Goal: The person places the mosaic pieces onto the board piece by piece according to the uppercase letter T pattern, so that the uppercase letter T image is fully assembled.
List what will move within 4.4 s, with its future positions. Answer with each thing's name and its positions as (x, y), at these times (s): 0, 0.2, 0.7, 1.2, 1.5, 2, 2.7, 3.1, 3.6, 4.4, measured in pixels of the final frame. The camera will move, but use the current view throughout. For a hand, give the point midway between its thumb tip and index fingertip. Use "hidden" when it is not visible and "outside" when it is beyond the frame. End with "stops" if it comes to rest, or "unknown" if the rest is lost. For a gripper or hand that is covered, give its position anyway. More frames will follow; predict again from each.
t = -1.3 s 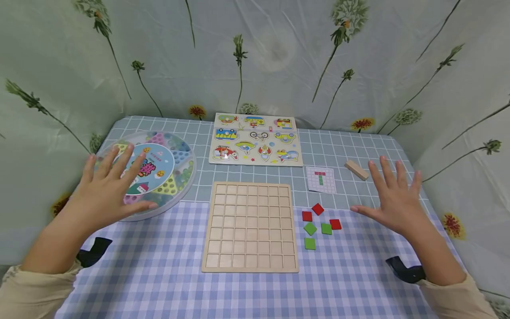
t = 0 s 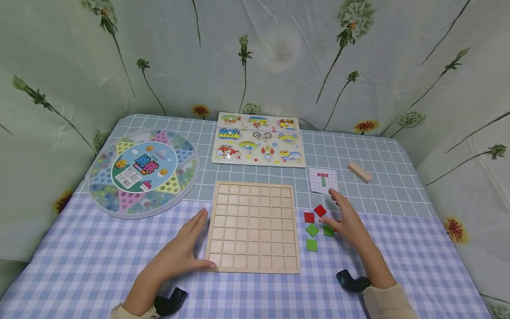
red square tile: (320, 211) (320, 211) (320, 210) (322, 206) (307, 192) (255, 189) (244, 199) stops
right hand: (322, 206) (320, 210) (318, 213) (320, 208) (306, 194) (254, 190) (241, 200) (248, 195) (291, 197) (302, 214)

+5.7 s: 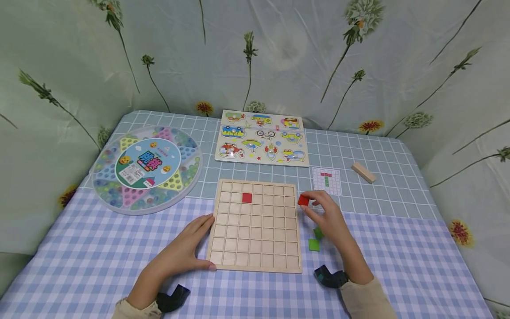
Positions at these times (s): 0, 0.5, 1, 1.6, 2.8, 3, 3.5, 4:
red square tile: (304, 201) (265, 189) (258, 199) stops
right hand: (299, 202) (261, 190) (253, 200) (263, 194) (339, 221) (337, 225) (338, 231) (342, 228)

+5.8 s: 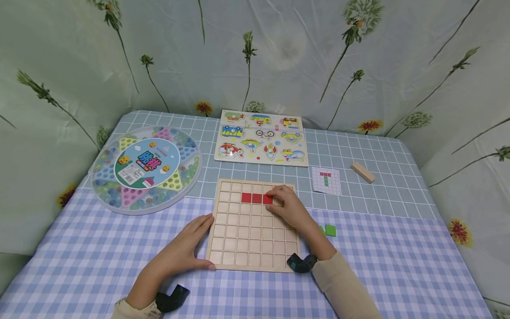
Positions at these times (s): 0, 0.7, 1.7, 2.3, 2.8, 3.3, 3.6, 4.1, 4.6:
green square tile: (313, 244) (313, 244) (313, 244) (313, 235) (281, 203) (259, 206) (258, 208) stops
right hand: (264, 200) (304, 209) (309, 245) (309, 239) (279, 207) (255, 206) (254, 211) (253, 211) (284, 206)

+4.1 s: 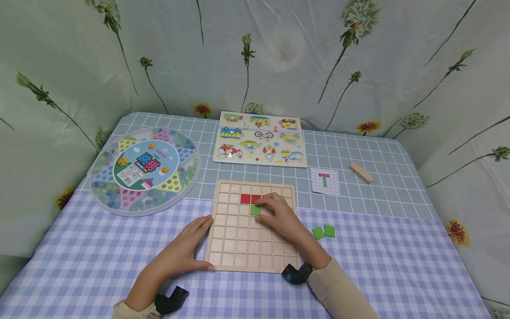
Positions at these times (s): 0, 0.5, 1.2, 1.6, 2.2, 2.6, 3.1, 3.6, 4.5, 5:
green square tile: (318, 233) (318, 233) (318, 233) (318, 233) (317, 234) (311, 224) (267, 219) (256, 221) stops
right hand: (252, 212) (283, 206) (314, 227) (314, 234) (312, 236) (306, 226) (261, 221) (250, 224) (288, 216) (323, 223)

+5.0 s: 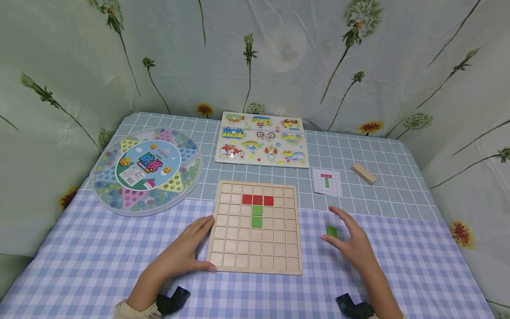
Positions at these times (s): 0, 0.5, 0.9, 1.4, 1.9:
right hand: (325, 224) (328, 230) (329, 233) (329, 235) unknown

